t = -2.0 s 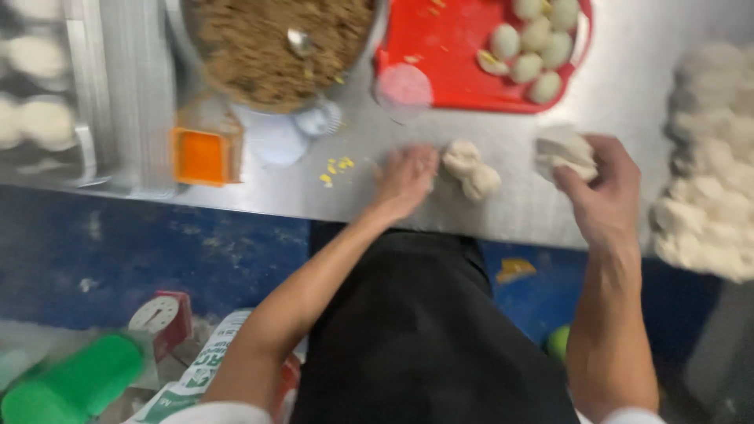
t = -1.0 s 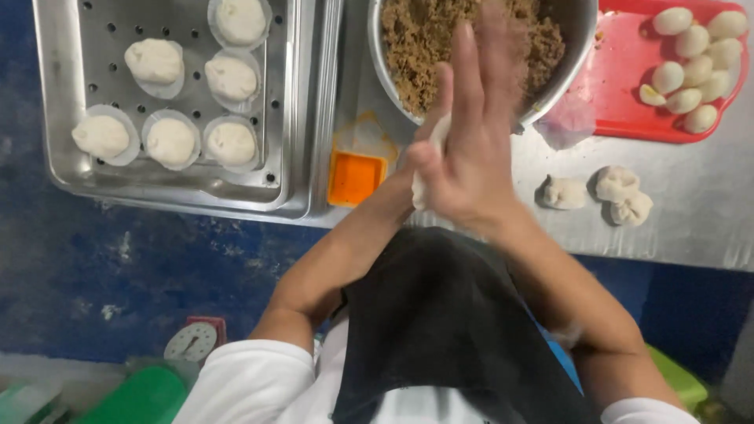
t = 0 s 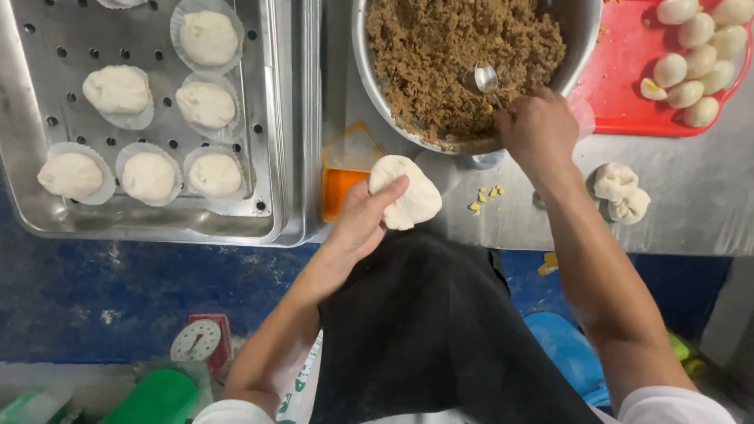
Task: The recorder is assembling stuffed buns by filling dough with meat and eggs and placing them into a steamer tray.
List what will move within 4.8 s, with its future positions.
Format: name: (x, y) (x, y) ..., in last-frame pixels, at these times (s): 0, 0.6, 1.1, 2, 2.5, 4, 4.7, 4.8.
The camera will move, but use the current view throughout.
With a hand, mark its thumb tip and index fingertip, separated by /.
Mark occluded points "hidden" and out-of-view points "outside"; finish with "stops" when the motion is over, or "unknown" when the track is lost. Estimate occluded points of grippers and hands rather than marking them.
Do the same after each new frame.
white dough piece for a bun: (405, 192) (364, 142) (394, 132) (350, 146) (374, 131) (426, 121) (420, 137) (424, 142)
metal spoon: (492, 92) (480, 103) (470, 111) (424, 90) (418, 115) (475, 123) (503, 83) (503, 83)
left hand: (400, 178)/(412, 172) (365, 144)/(365, 131) (395, 127)/(400, 114) (343, 136)/(348, 124) (364, 121)/(370, 105) (423, 103)/(426, 91) (411, 122)/(423, 113) (415, 123)/(426, 115)
right hand: (500, 111)/(512, 111) (431, 104)/(426, 103) (483, 114)/(469, 114) (441, 107)/(432, 100) (446, 132)/(432, 124) (492, 161)/(491, 137) (564, 175)/(565, 162) (593, 158)/(597, 147)

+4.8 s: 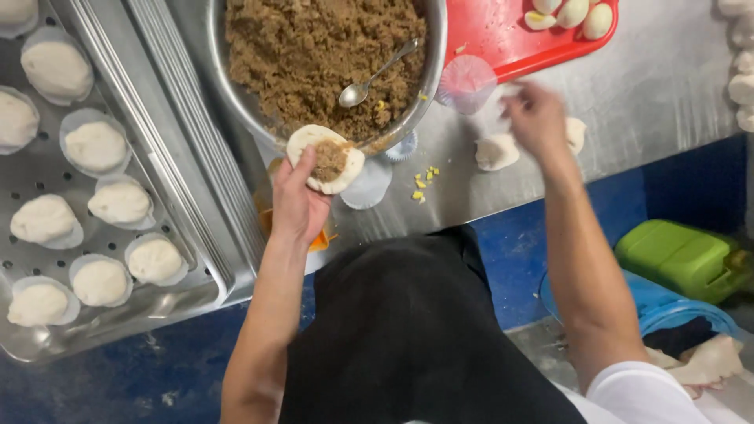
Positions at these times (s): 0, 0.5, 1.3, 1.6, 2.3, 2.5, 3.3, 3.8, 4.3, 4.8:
white dough piece for a bun: (325, 159) (335, 149) (387, 197) (395, 194) (408, 178) (403, 178) (344, 171) (338, 182) (348, 191) (355, 193)
boiled egg piece: hidden hidden (422, 178) (425, 178) (428, 176) (407, 171) (344, 169) (335, 182) (347, 190) (354, 191)
left hand: (305, 148)/(316, 134) (319, 138)/(325, 122) (386, 186)/(389, 178) (393, 182)/(396, 173) (404, 165)/(414, 158) (408, 175)/(412, 159) (348, 177)/(349, 145) (336, 184)/(336, 154) (348, 192)/(348, 165) (352, 193)/(351, 164)
right hand: (508, 98)/(510, 85) outside (420, 188)/(422, 166) (429, 180)/(425, 167) (438, 176)/(439, 163) (420, 189)/(422, 178) (445, 147)/(441, 139) (429, 191)/(421, 182) (435, 175)/(432, 162) (423, 193)/(413, 181)

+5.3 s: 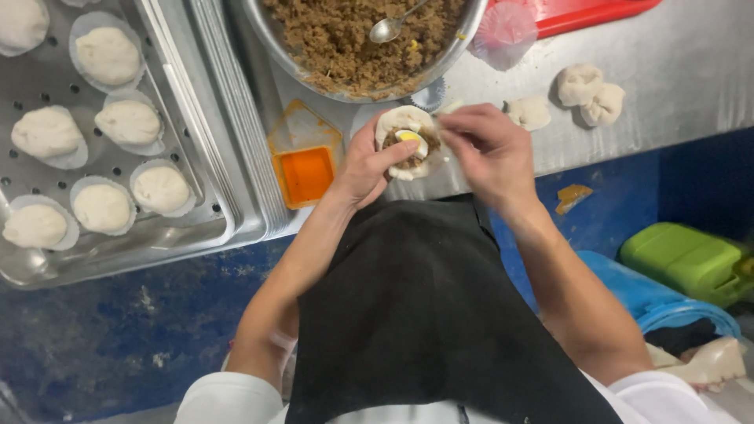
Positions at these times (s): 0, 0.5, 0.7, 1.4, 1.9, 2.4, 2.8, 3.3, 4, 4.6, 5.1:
white dough piece for a bun: (408, 141) (417, 137) (416, 131) (423, 141) (427, 145) (426, 149) (418, 128) (406, 122) (407, 123) (399, 126) (390, 144)
boiled egg piece: (411, 143) (411, 138) (412, 134) (427, 138) (432, 145) (430, 137) (429, 131) hidden hidden hidden hidden
yellow yolk crumbs: (433, 131) (420, 122) (421, 114) (427, 127) (427, 135) hidden hidden hidden hidden hidden hidden
left hand: (412, 146)/(413, 117) (411, 142)/(419, 102) (411, 142)/(418, 100) (425, 150)/(431, 103) (431, 153)/(439, 107) (429, 148)/(446, 113) (396, 141)/(397, 86) (398, 121)/(408, 91) (397, 128)/(398, 89) (358, 135)/(383, 89) (345, 150)/(396, 115)
right hand: (448, 131)/(446, 119) (503, 111)/(508, 101) (484, 138)/(471, 122) (456, 142)/(469, 122) (457, 141)/(463, 115) (444, 156)/(447, 131) (449, 135)/(456, 124) (418, 139)/(431, 116) (415, 142)/(421, 119) (416, 137)/(423, 120) (416, 149)/(420, 120)

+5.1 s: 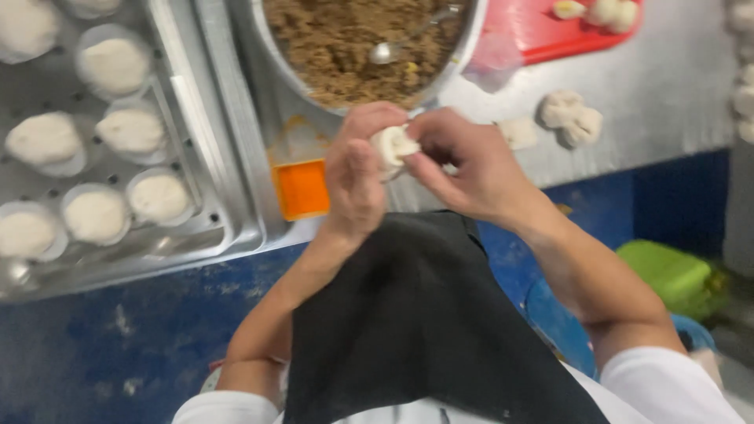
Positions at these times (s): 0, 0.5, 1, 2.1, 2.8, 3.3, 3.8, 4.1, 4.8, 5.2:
white dough piece for a bun: (392, 148) (404, 121) (398, 129) (513, 94) (541, 156) (545, 153) stops
white dough piece for a bun: (517, 133) (517, 133) (517, 133) (517, 133) (517, 133) (503, 133) (389, 170) (351, 166) (382, 182) (350, 155)
translucent paper liner: (492, 61) (492, 61) (492, 61) (512, 62) (529, 165) (536, 160) (545, 154) stops
left hand: (353, 150)/(398, 121) (342, 105)/(391, 97) (361, 109)/(399, 107) (471, 115)/(467, 99) (449, 139)/(462, 146) (411, 129)/(440, 132) (358, 84)/(433, 30) (310, 83)/(370, 9) (395, 171)/(396, 176) (349, 148)/(354, 136)
right hand: (415, 156)/(419, 127) (426, 126)/(436, 111) (414, 142)/(422, 123) (497, 117)/(512, 83) (523, 172)/(556, 143) (506, 136)/(509, 127) (450, 151)/(521, 34) (374, 156)/(432, 38) (435, 69)/(423, 60) (437, 31)/(434, 24)

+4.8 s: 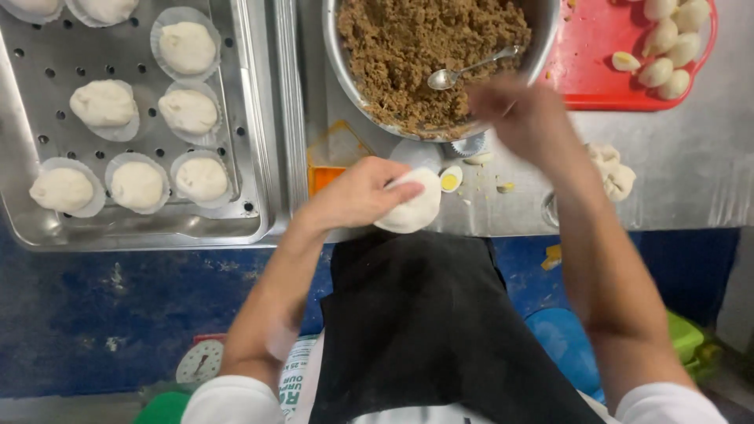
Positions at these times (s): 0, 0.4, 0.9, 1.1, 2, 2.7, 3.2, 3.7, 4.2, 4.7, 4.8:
white dough piece for a bun: (409, 200) (383, 169) (417, 119) (386, 160) (362, 141) (325, 53) (338, 140) (358, 158) (366, 112) (340, 150) (341, 146)
metal spoon: (471, 68) (459, 73) (414, 59) (426, 66) (398, 114) (463, 54) (454, 53) (446, 53) (438, 53) (386, 85) (391, 79)
left hand: (422, 192)/(419, 195) (380, 159)/(386, 147) (422, 128)/(431, 120) (376, 150)/(388, 143) (355, 133)/(365, 126) (295, 37)/(317, 27) (312, 124)/(334, 117) (344, 142)/(355, 134) (355, 97)/(364, 87) (332, 138)/(335, 127) (330, 132)/(336, 124)
right hand: (480, 105)/(470, 94) (483, 65)/(481, 57) (430, 84)/(438, 86) (448, 86)/(449, 84) (419, 122)/(411, 118) (480, 87)/(478, 75) (581, 12)/(571, 3) (452, 53)/(444, 43) (464, 66)/(443, 71) (400, 84)/(393, 84) (415, 84)/(402, 84)

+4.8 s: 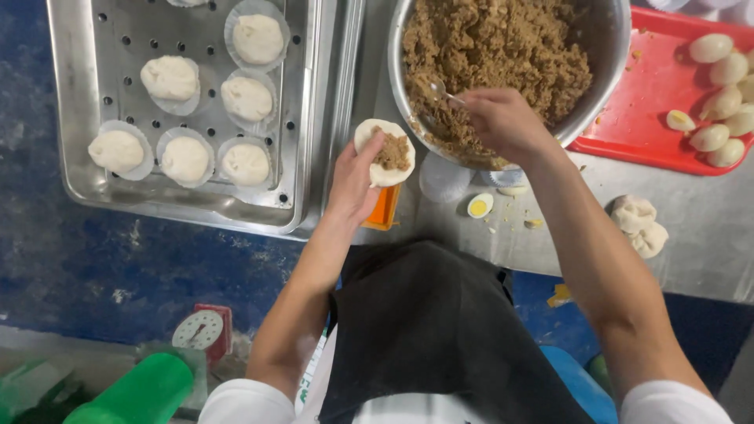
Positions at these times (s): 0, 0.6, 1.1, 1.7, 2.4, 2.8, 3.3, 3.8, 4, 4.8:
white dough piece for a bun: (385, 152) (426, 106) (457, 114) (446, 120) (426, 186) (451, 201) (464, 204) (470, 201) (476, 190) (494, 210)
metal spoon: (448, 95) (493, 111) (506, 118) (494, 126) (535, 132) stops
boiled egg half with yolk: (479, 206) (479, 206) (479, 206) (479, 206) (467, 200) (474, 211) (465, 198) (464, 198) (467, 186) (486, 205)
left hand: (378, 137)/(384, 129) (431, 93)/(427, 78) (470, 106)/(461, 89) (459, 119)/(450, 97) (434, 178)/(438, 167) (463, 196)/(460, 189) (476, 200)/(479, 190) (473, 196)/(481, 184) (473, 190)/(482, 168) (499, 211)/(512, 186)
right hand: (472, 105)/(458, 103) (497, 161)/(502, 130) (512, 163)/(516, 132) (504, 173)/(503, 145) (464, 210)/(479, 201) (477, 213)/(485, 206) (483, 217)/(490, 206) (509, 215)/(511, 203) (502, 208)/(508, 192) (521, 220)/(534, 216)

